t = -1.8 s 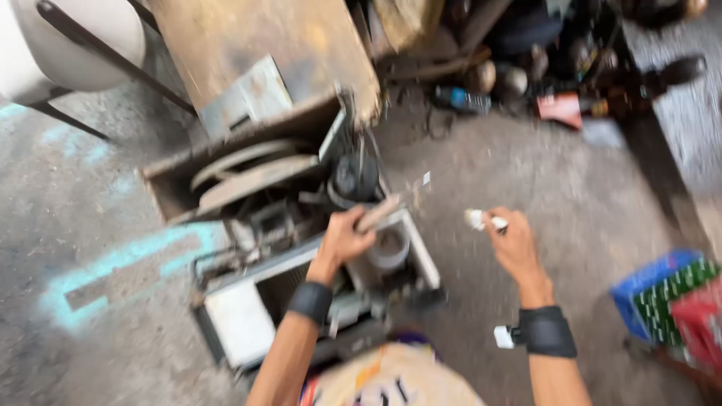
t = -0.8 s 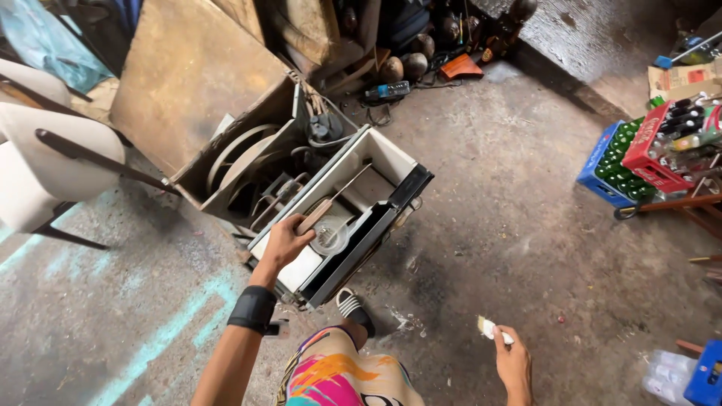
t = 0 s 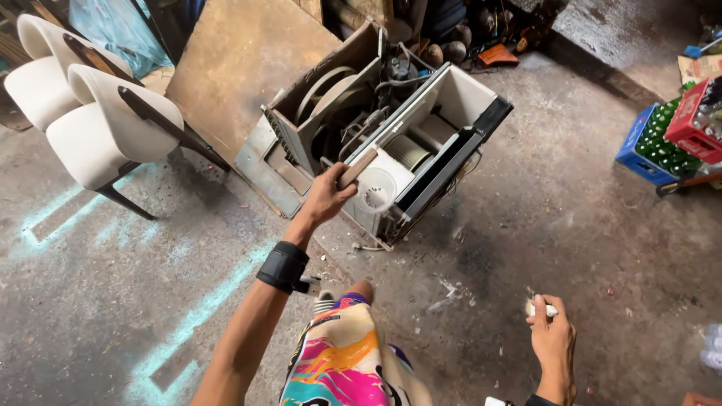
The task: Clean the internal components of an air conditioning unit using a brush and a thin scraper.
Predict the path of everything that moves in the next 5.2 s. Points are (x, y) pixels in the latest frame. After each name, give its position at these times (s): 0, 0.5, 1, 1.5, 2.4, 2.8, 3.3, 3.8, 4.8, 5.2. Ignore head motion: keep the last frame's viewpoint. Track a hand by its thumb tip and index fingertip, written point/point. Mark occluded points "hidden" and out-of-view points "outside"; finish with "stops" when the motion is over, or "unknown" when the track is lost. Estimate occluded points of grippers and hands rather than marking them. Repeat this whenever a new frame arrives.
white paintbrush: (540, 308) (444, 249) (376, 188) (398, 158) (372, 148) (357, 151) (355, 165) (352, 167) (379, 158) (379, 161)
thin wooden-handled scraper: (372, 153) (235, 161) (202, 161) (273, 134) (311, 122) (317, 122) stops
small clear plastic cup: (375, 189) (254, 196) (220, 197) hidden hidden hidden hidden hidden hidden hidden
left hand: (356, 185)/(350, 173) (243, 194)/(241, 188) (211, 196)/(215, 190) (271, 165)/(276, 159) (309, 164)/(314, 157) (314, 164)/(318, 159) (314, 162)/(318, 155) (314, 164)/(320, 155) (320, 164)/(321, 159) (321, 170)/(323, 167)
right hand: (538, 299)/(541, 300) (435, 257)/(434, 249) (365, 204)/(362, 196) (382, 180)/(376, 171) (353, 163)/(352, 153) (337, 166)/(338, 157) (333, 178)/(334, 170) (331, 180)/(333, 173) (358, 173)/(358, 161) (352, 184)/(355, 163)

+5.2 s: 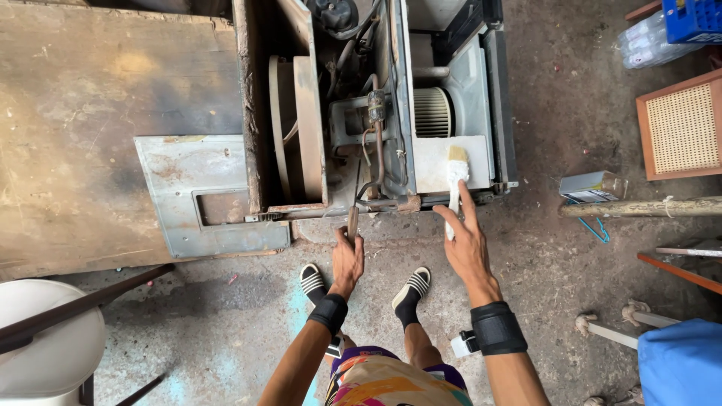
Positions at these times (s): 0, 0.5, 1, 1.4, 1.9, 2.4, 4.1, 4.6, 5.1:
white paintbrush: (456, 187) (451, 186) (453, 185) (467, 200) (473, 272) (396, 258) hidden hidden (371, 335)
thin wooden-handled scraper: (354, 205) (365, 207) (371, 211) (380, 223) stops
grey metal cover panel with cutout: (204, 195) (204, 195) (204, 195) (204, 195) (204, 195) (204, 195) (204, 195) (234, 188) (218, 229)
left hand: (357, 235)/(347, 227) (370, 231)/(355, 220) (378, 240)/(364, 217) (296, 307)/(296, 298) (259, 386)/(259, 386) (244, 327)/(245, 313) (214, 172)/(211, 156) (214, 162)/(203, 147) (194, 223)/(193, 219)
right hand: (449, 230)/(434, 210) (443, 227)/(432, 210) (445, 226)/(435, 209) (458, 223)/(453, 213) (477, 282)/(477, 273) (398, 270)/(399, 257) unknown

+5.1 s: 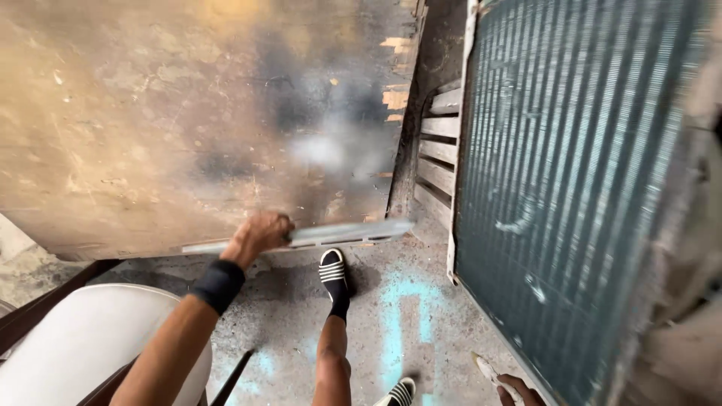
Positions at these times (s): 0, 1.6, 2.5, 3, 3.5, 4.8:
white paintbrush: (489, 371) hidden hidden hidden hidden outside
grey metal cover panel with cutout: (310, 237) outside hidden hidden hidden outside
left hand: (285, 236)/(282, 228) outside unknown
right hand: (501, 384)/(502, 378) outside unknown

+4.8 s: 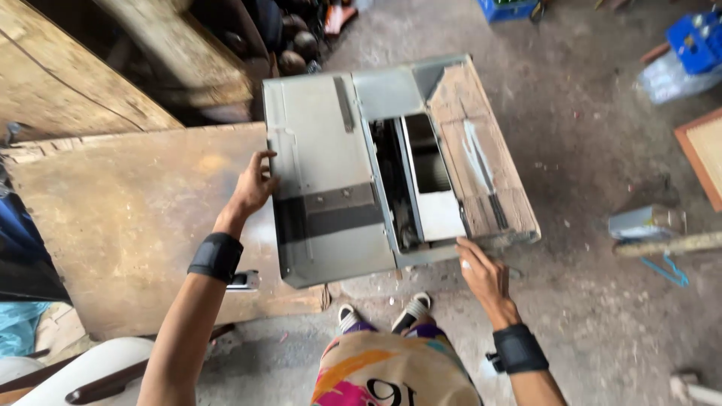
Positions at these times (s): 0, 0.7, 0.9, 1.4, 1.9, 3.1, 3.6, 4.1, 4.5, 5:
white paintbrush: (466, 265) (462, 281) (472, 279) (591, 270) (515, 197) (497, 137) (516, 184) (501, 192) (516, 193) (519, 181)
grey metal cover panel with cutout: (389, 169) (389, 198) (395, 197) (407, 196) (394, 180) (392, 177) (388, 182) (382, 188) (392, 181) (387, 168)
left hand: (278, 179)/(273, 158) (283, 201)/(279, 177) (298, 218)/(294, 192) (363, 274)/(350, 248) (369, 283)/(351, 257) (315, 261)/(300, 251) (283, 248)/(277, 258) (276, 241)/(280, 257) stops
right hand: (468, 259)/(461, 250) (463, 283)/(456, 274) (468, 280)/(462, 269) (591, 268)/(588, 265) (516, 208)/(515, 202) (496, 142)/(499, 137) (517, 151)/(516, 162) (494, 182)/(501, 175) (502, 179)/(507, 173) (506, 172)/(509, 167)

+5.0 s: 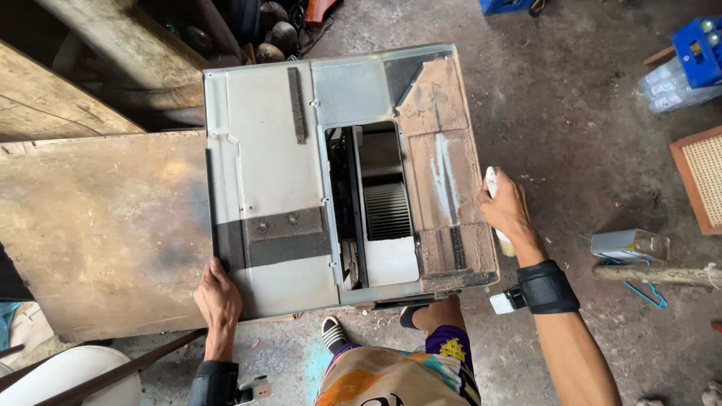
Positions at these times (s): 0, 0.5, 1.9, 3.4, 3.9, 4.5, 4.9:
white paintbrush: (496, 205) (479, 191) (479, 165) (357, 67) (349, 62) (311, 79) (309, 79)
grey metal cover panel with cutout: (346, 183) (347, 199) (349, 195) (334, 171) (330, 168) (331, 175) (333, 175)
left hand: (214, 259)/(224, 275) (216, 276)/(225, 283) (238, 299)/(232, 283) (287, 232)/(237, 192) (310, 215)/(286, 177) (306, 217)/(284, 185) (300, 214)/(288, 159)
right hand: (483, 192)/(488, 187) (470, 178)/(474, 169) (461, 153)/(461, 155) (357, 68)/(362, 68) (352, 64)/(356, 62) (310, 70)/(314, 74) (318, 92)/(317, 86)

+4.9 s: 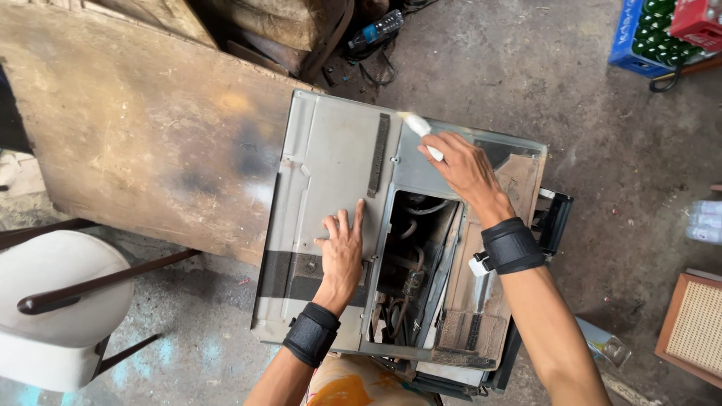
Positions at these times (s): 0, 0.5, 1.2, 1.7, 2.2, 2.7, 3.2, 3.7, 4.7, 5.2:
white paintbrush: (421, 132) (529, 155) (553, 161) (560, 171) (543, 222) (540, 253) (520, 257) (533, 277) (516, 286) (473, 292)
grey metal cover panel with cutout: (397, 233) (397, 236) (399, 239) (400, 242) (398, 236) (398, 241) (389, 238) (394, 249) (387, 247) (388, 239)
left hand: (347, 254)/(358, 199) (346, 254)/(361, 200) (349, 261)/(363, 203) (348, 260)/(365, 202) (349, 260)/(365, 202) (287, 227)/(270, 204) (255, 228)/(256, 210) (266, 222)/(270, 201) (280, 244)/(266, 216) (336, 300)/(333, 242)
right hand: (424, 152)/(426, 142) (525, 175)/(520, 168) (545, 161)/(550, 157) (557, 167)/(563, 166) (550, 207)/(548, 210) (535, 246)/(538, 250) (514, 261)/(521, 254) (523, 279)/(534, 275) (533, 277)/(529, 277) (481, 281)/(478, 280)

